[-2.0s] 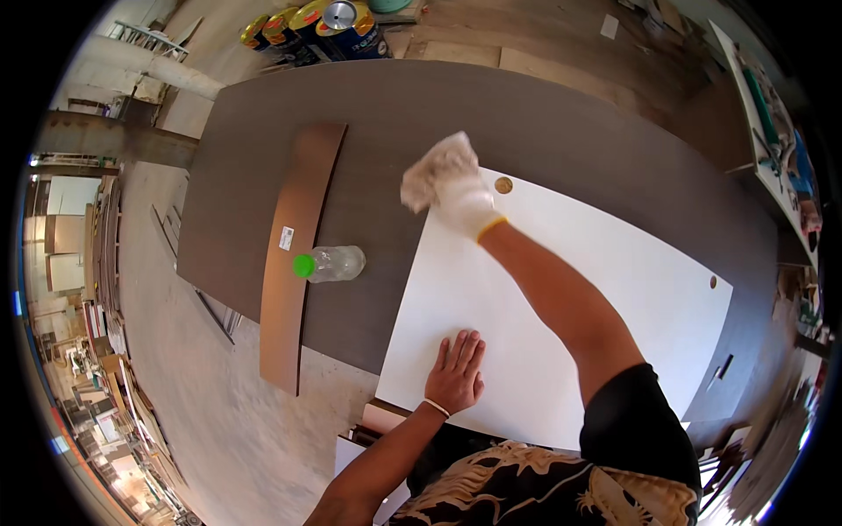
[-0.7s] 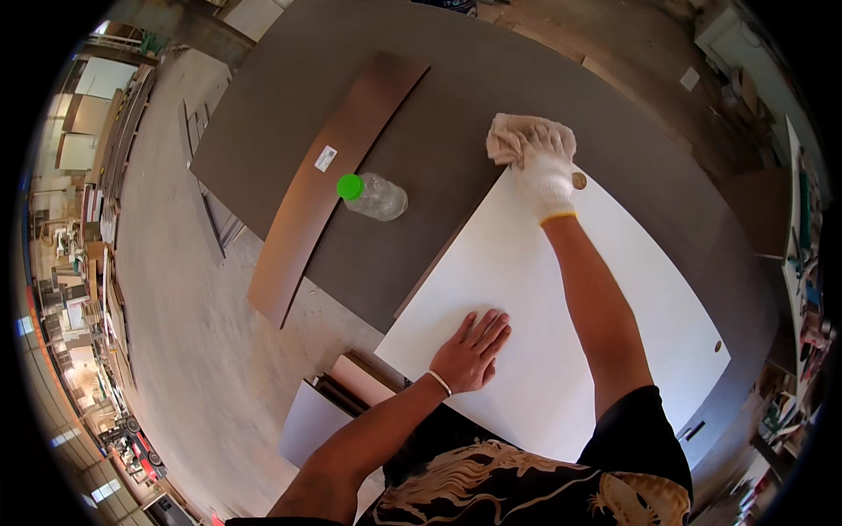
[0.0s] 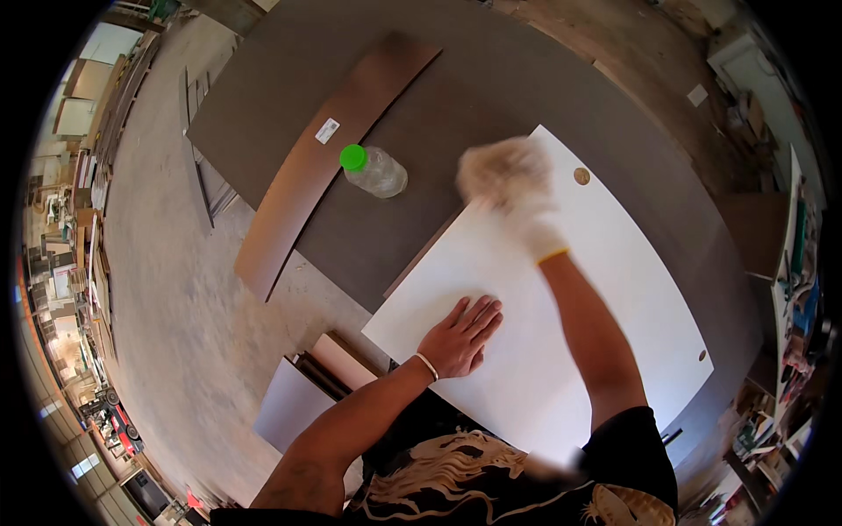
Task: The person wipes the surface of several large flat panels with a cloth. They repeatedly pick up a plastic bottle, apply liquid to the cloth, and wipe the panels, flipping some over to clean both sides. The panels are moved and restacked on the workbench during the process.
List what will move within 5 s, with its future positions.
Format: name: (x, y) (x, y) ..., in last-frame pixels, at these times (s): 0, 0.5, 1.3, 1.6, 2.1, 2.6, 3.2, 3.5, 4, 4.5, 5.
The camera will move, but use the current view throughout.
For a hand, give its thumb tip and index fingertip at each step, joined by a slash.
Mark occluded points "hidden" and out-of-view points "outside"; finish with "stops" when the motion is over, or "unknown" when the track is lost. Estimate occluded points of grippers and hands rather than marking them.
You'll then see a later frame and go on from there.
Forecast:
beige cloth: (500, 168) (519, 142) (426, 265) (413, 359) (487, 410) (436, 377) (510, 412) (600, 461) (707, 344) (702, 340) (593, 468)
left hand: (481, 345)/(497, 316) (481, 348)/(496, 315) (501, 394)/(518, 368) (487, 405)/(499, 377) (372, 368)/(382, 359) (386, 298)/(371, 265) (541, 315)/(561, 296) (588, 342)/(611, 318) (589, 361)/(608, 330) (587, 360)/(608, 328) (584, 347)/(608, 321)
right hand: (483, 198)/(481, 184) (497, 167)/(506, 143) (437, 292)/(416, 273) (426, 384)/(410, 370) (486, 430)/(476, 419) (432, 403)/(432, 383) (484, 428)/(500, 412) (583, 461)/(601, 457) (698, 350)/(707, 344) (696, 341)/(701, 334) (582, 467)/(596, 460)

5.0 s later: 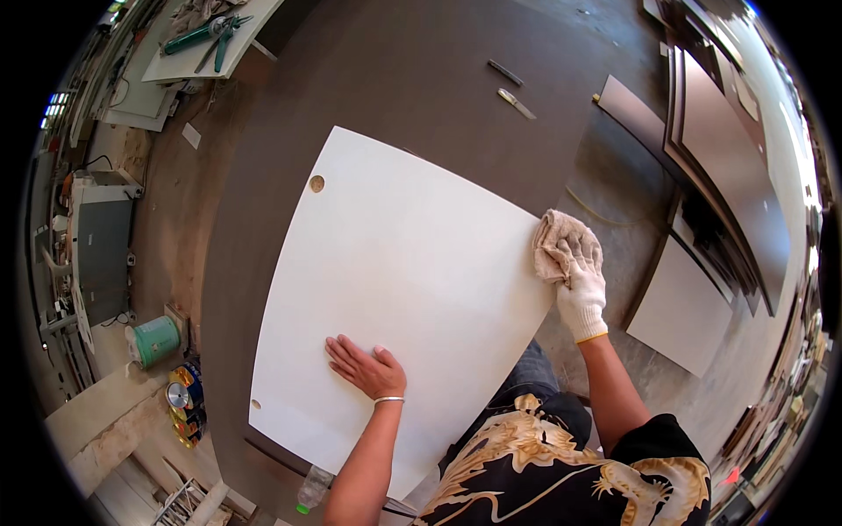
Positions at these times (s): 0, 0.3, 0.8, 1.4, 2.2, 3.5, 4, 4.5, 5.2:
beige cloth: (563, 242) (419, 179) (565, 244) (548, 228) (288, 271) (318, 173) (298, 207) (295, 224) (283, 298)
left hand: (374, 346)/(338, 336) (370, 341)/(336, 328) (377, 343)/(341, 331) (386, 350)/(347, 339) (391, 344)/(352, 334) (399, 344)/(359, 335) (404, 337)/(362, 326) (408, 333)/(370, 323) (358, 480)/(354, 494)
right hand: (558, 266)/(549, 242) (412, 208)/(409, 184) (558, 276)/(555, 246) (557, 249)/(550, 220) (296, 294)/(288, 284) (320, 198)/(304, 190) (318, 225)/(298, 216) (312, 241)/(289, 234) (291, 294)/(288, 296)

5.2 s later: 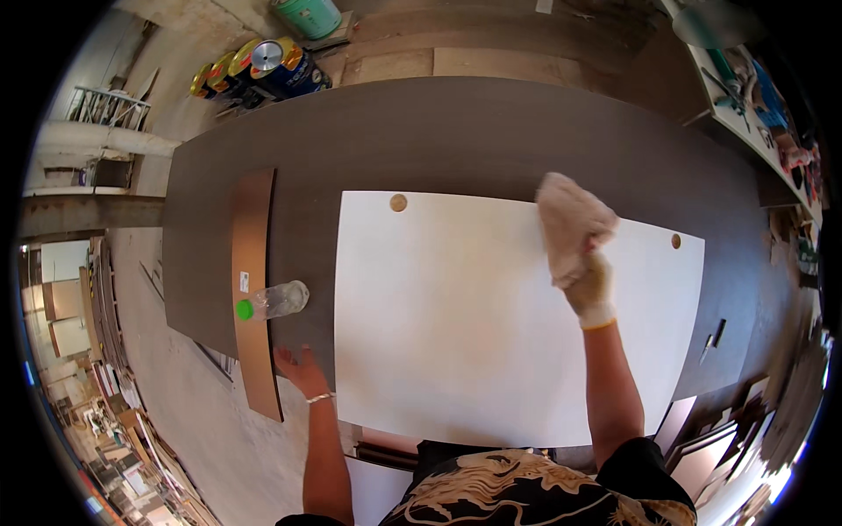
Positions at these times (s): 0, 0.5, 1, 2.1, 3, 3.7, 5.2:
beige cloth: (572, 224) (472, 258) (431, 252) (460, 199) (594, 211) (550, 212) (660, 301)
clear plastic bottle with green cap: (275, 301) (295, 256) (312, 256) (289, 278) stops
left hand: (304, 345)/(276, 345) (316, 270)/(291, 248) (320, 247)/(323, 222) (305, 303)/(277, 299) (412, 336)/(387, 307) (410, 334)/(390, 302) (389, 325)/(372, 296)
right hand: (592, 240)/(570, 226) (514, 256)/(483, 241) (465, 248)/(428, 240) (444, 223)/(442, 194) (576, 222)/(574, 200) (527, 216)/(529, 208) (646, 317)/(655, 296)

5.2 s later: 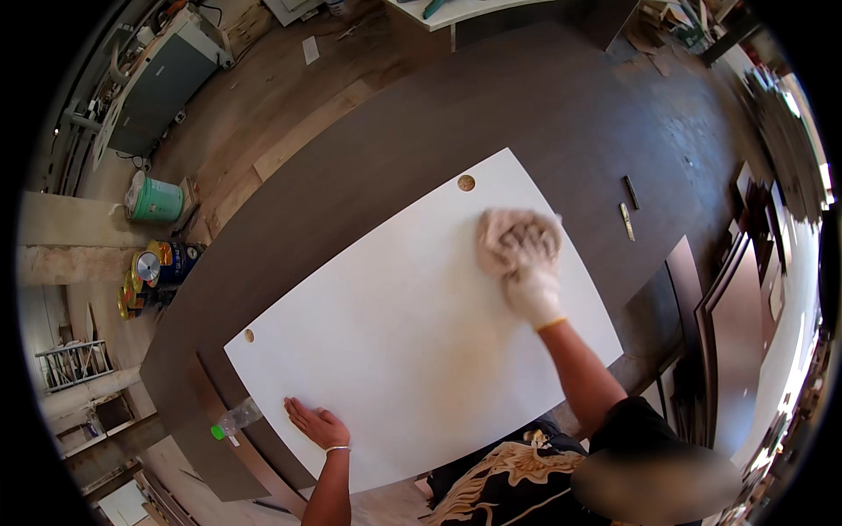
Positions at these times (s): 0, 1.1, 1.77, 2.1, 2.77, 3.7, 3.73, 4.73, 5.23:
beige cloth: (516, 237) (583, 289) (622, 323) (425, 444) (501, 309) (267, 369) (236, 330) (325, 456) (283, 373)
left hand: (318, 410)/(291, 398) (295, 390)/(273, 381) (312, 376)/(288, 367) (316, 380)/(292, 373) (386, 471)/(363, 458) (416, 468)/(383, 461) stops
right hand: (512, 263)/(506, 237) (573, 309)/(581, 283) (596, 349)/(602, 333) (426, 463)/(416, 447) (499, 337)/(488, 310) (281, 381)/(273, 382) (272, 373)/(264, 374) (332, 454)/(322, 452) (296, 375)/(278, 368)

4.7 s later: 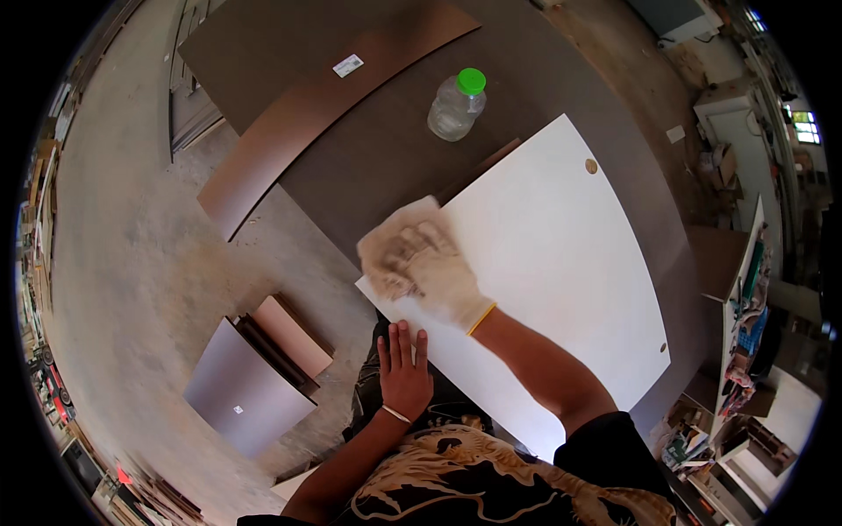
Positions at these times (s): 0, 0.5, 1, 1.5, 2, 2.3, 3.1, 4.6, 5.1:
beige cloth: (400, 246) (491, 166) (515, 157) (432, 243) (588, 124) (485, 182) (345, 196) (359, 212) (359, 212)
large panel, white with two hinge holes and glossy brown back: (539, 283) (539, 283) (539, 283) (539, 283) (539, 283) (539, 283) (539, 283) (522, 299) (562, 306)
left hand: (421, 367)/(421, 329) (422, 366)/(419, 329) (430, 367)/(427, 330) (435, 367)/(430, 335) (427, 369)/(429, 333) (424, 369)/(429, 332) (384, 367)/(390, 344) (424, 358)/(447, 346) (470, 363)/(498, 347)
right hand: (416, 260)/(405, 239) (498, 189)/(496, 158) (512, 171)/(519, 143) (441, 268)/(434, 237) (570, 141)/(570, 129) (474, 219)/(468, 201) (364, 194)/(369, 181) (551, 439)/(549, 434) (596, 472)/(607, 458)

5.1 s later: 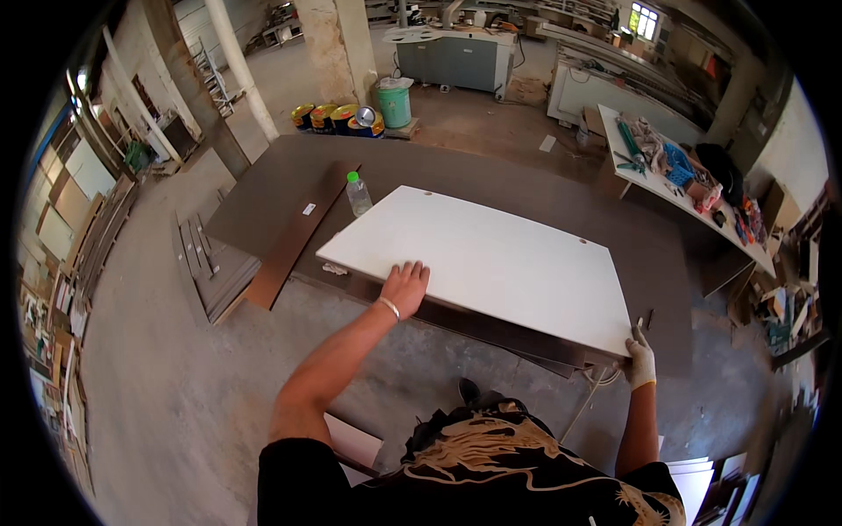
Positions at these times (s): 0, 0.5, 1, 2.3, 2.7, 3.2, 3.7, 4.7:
large panel, white with two hinge holes and glossy brown back: (487, 263) (485, 274) (483, 268) (459, 213) (389, 316) (301, 438) (320, 506) (313, 501)
left hand: (415, 287)/(424, 269) (386, 278)/(392, 264) (373, 261)/(386, 246) (328, 192)/(344, 191) (273, 378)/(287, 365) outside outside outside
right hand: (630, 337)/(631, 325) (603, 369)/(598, 361) (639, 370)/(627, 366) (586, 244)/(585, 243) (495, 213)/(498, 208) (395, 281)/(390, 277) (354, 410)/(360, 412) (357, 445)/(353, 435)

